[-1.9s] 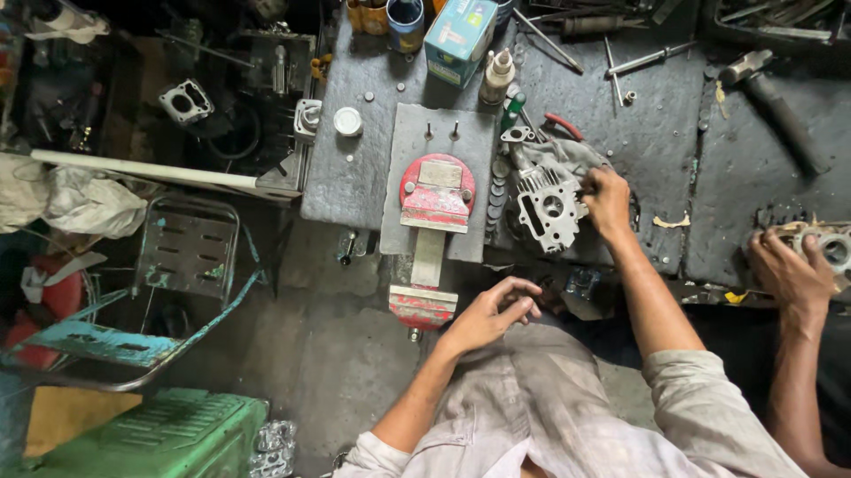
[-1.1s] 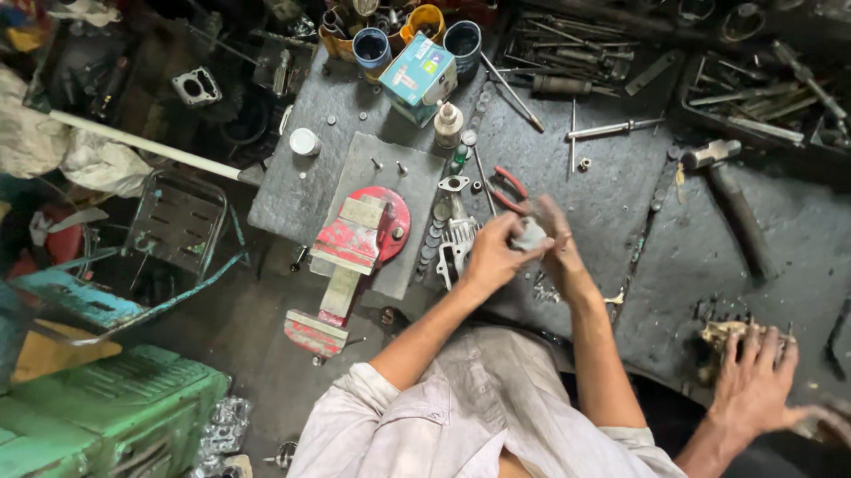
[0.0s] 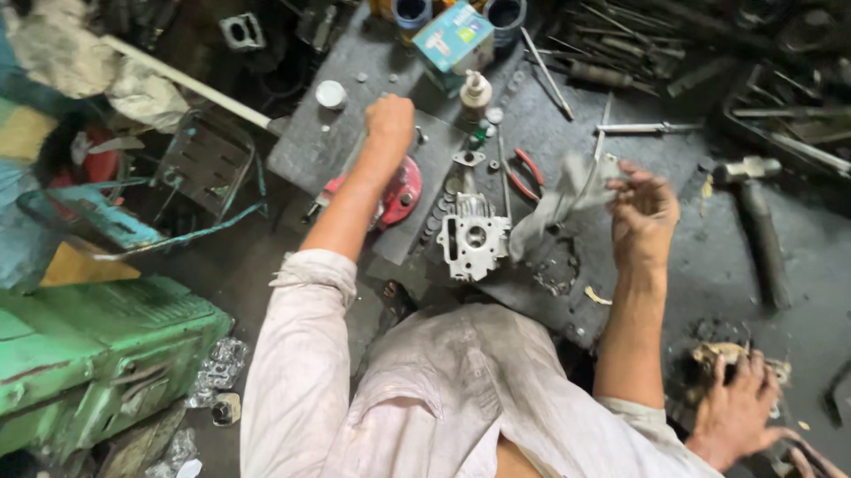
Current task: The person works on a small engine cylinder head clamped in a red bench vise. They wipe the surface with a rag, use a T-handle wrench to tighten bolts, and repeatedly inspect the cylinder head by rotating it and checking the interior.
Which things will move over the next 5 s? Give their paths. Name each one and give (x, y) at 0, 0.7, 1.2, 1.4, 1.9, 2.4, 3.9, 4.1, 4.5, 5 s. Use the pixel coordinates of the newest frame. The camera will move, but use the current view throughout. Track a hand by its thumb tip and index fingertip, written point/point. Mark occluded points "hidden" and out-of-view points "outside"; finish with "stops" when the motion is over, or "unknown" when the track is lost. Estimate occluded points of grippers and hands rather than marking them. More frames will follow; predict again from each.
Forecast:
grey rag: (565, 199) (572, 212) (557, 179) (549, 184) (553, 205) (549, 229) (602, 256) stops
small engine valve: hidden (512, 220) (538, 212) (547, 209) (571, 202) (575, 201) (487, 233) hidden hidden hidden
left hand: (400, 116)/(400, 116) (537, 223)/(538, 205) (575, 219)/(572, 221) (568, 227)/(571, 224) (554, 221)/(559, 228) (541, 221)/(569, 202) (470, 235)/(459, 204) (480, 279)/(437, 236) (484, 288)/(435, 242) (481, 289)/(432, 238)
right hand: (613, 207)/(635, 178) (594, 229)/(605, 226) (591, 215)/(590, 201) (583, 212)/(582, 206) (571, 221)/(560, 202) (566, 217)/(559, 208) (500, 235)/(503, 219) (489, 235)/(499, 225) (481, 239)/(492, 230) (493, 252)/(478, 228)

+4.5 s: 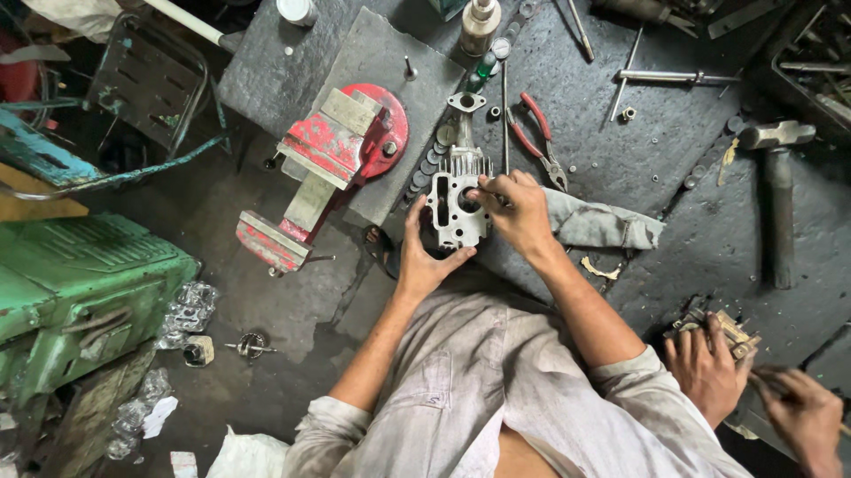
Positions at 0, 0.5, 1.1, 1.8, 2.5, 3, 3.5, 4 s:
silver engine cylinder head: (460, 206) (450, 212) (454, 221) outside outside hidden hidden hidden
left hand: (472, 251)/(421, 198) (469, 252)/(418, 193) (471, 254)/(429, 174) (397, 278)/(337, 59) (330, 441)/outside (240, 457)/(239, 471) (282, 413)/(210, 438) (296, 379)/(346, 332)
right hand: (472, 198)/(485, 188) (485, 215)/(472, 187) (509, 216)/(533, 175) (560, 272)/(673, 124) (623, 317)/(647, 234) (452, 411)/(551, 317) (448, 356)/(545, 264) (454, 325)/(546, 218)

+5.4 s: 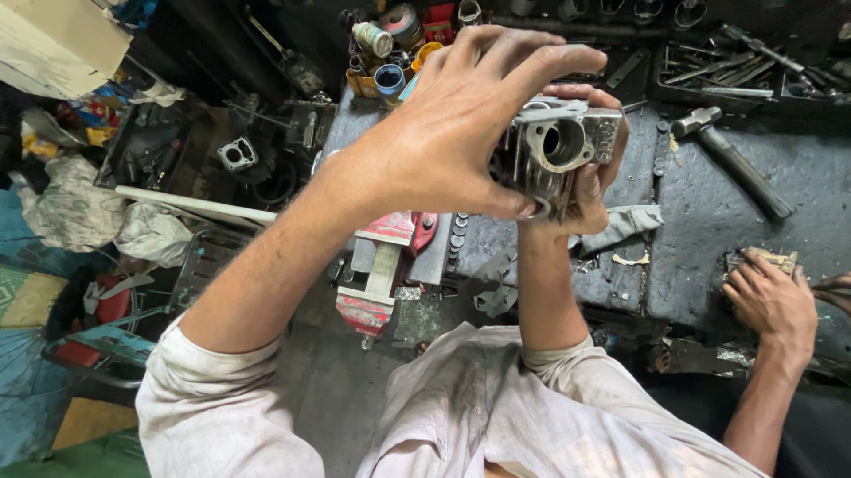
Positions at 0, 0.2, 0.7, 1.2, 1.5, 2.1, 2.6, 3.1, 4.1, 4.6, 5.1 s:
silver engine cylinder head: (556, 153) (562, 155) (562, 159) (561, 166) (567, 163) (567, 174) (550, 160) (566, 153) (559, 163) (545, 177) (533, 177)
left hand: (514, 209)/(595, 58) (506, 213)/(571, 97) (524, 216)/(594, 91) (528, 227)/(585, 92) (516, 224)/(575, 107) (537, 233)/(584, 125) (523, 228)/(566, 117) (514, 221)/(548, 108) (523, 220)/(597, 92) (462, 227)/(530, 158) (471, 219)/(505, 189)
right hand: (598, 167)/(596, 97) (597, 168)/(598, 96) (593, 171)/(598, 99) (593, 163)/(598, 92) (590, 164)/(592, 92) (589, 168)/(589, 96) (588, 169)/(588, 96) (590, 182)/(589, 104) (582, 173)/(586, 104) (539, 260)/(547, 212) (501, 219)/(560, 210)

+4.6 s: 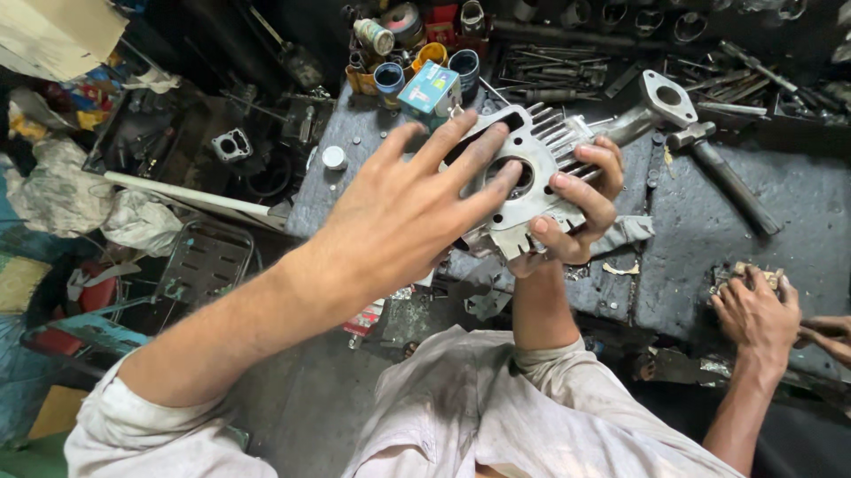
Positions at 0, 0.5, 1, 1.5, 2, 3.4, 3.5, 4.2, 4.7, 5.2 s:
silver engine cylinder head: (532, 183) (520, 182) (514, 194) (373, 252) (412, 249) (391, 276) (391, 276) (400, 274) stops
steel vise handle: hidden hidden hidden hidden hidden (409, 364) (411, 363) (368, 332) (343, 314) hidden
left hand: (450, 228)/(519, 164) (459, 221)/(493, 193) (443, 285)/(386, 206) (318, 276)/(315, 219) (303, 251)/(312, 233) (488, 360)/(486, 363) (464, 369)/(461, 357) (353, 341)/(358, 314) (315, 300)/(331, 281) (378, 277)/(369, 258)
right hand: (523, 264)/(533, 217) (488, 222)/(545, 216) (507, 247)/(550, 238) (459, 301)/(456, 288) (461, 282)/(458, 293) (443, 294)/(439, 301) (441, 294)/(439, 301) (449, 288)/(447, 297) (455, 290)/(455, 298) (432, 262)/(431, 250)

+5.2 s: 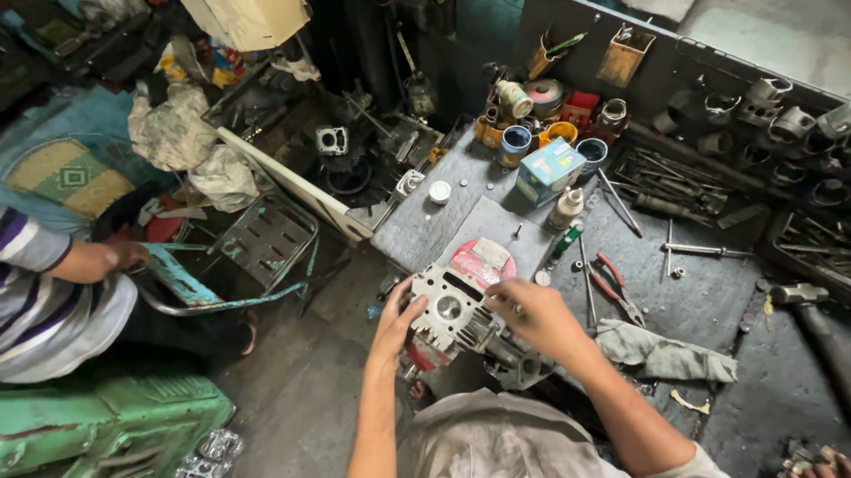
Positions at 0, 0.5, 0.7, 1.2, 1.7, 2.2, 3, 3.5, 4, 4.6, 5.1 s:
silver engine cylinder head: (449, 309) (433, 309) (436, 310) (431, 308) (441, 301) (442, 303) (434, 292) stops
steel T-handle wrench: (698, 250) (698, 250) (698, 250) (698, 250) (698, 250) (698, 250) (698, 250) (698, 250) (709, 254) (586, 332) (558, 370)
red-handled pliers: (614, 288) (614, 288) (614, 288) (614, 288) (614, 288) (614, 288) (674, 288) (677, 290) (689, 290) (689, 290) (682, 275)
left hand: (424, 301)/(419, 279) (415, 303)/(410, 275) (413, 302)/(412, 280) (414, 300)/(415, 282) (414, 295)/(419, 281) (411, 291)/(409, 272) (591, 400)/(594, 385) (579, 346)/(580, 336) (602, 343)/(602, 331) (591, 331)/(608, 328) (566, 377)/(578, 372)
right hand: (489, 309)/(490, 297) (434, 326)/(429, 310) (471, 327)/(462, 312) (440, 324)/(436, 308) (531, 278)/(533, 271) (515, 259)/(515, 253) (669, 315)/(679, 317) (673, 307)/(680, 305) (713, 259)/(706, 247) (674, 293)/(684, 276) (669, 287)/(663, 297)

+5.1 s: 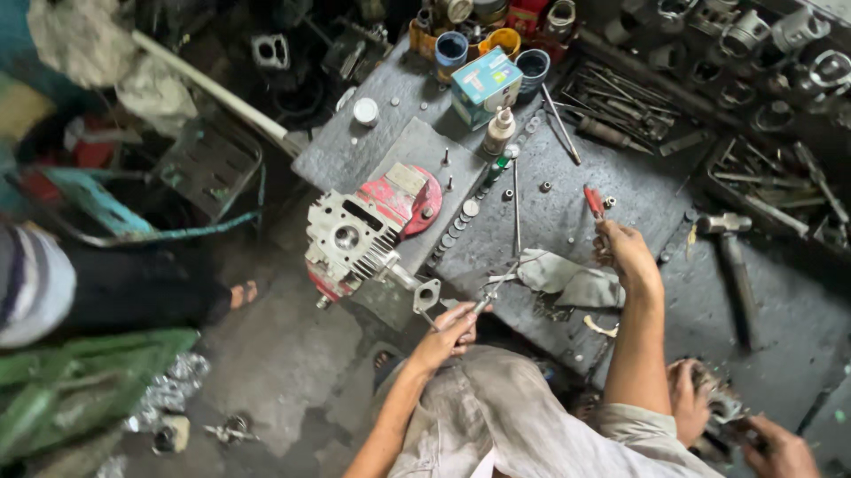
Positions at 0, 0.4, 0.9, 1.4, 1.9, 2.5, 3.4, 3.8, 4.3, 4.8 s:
steel T-handle wrench: (471, 311) (437, 355) (321, 390) (170, 427) (195, 437) (209, 427) (265, 398) (289, 398) (286, 442) (291, 425)
red-handled pliers: (597, 212) (591, 216) (460, 325) outside (233, 445) (275, 422) (427, 371) (503, 263) stops
left hand: (474, 318)/(490, 312) (437, 359)/(454, 357) (326, 406)/(328, 379) (173, 442)/(144, 427) (194, 452)/(173, 432) (205, 445)/(193, 422) (249, 403)/(276, 400) (272, 400)/(297, 400) (268, 424)/(277, 427) (269, 402)/(278, 411)
right hand: (600, 222)/(595, 233) (615, 236)/(596, 223) (509, 320)/(513, 320) (281, 472)/(265, 432) (299, 462)/(276, 410) (322, 452)/(302, 411) (429, 364)/(423, 363) (467, 317)/(506, 290) (308, 437)/(320, 463) (311, 459)/(337, 435)

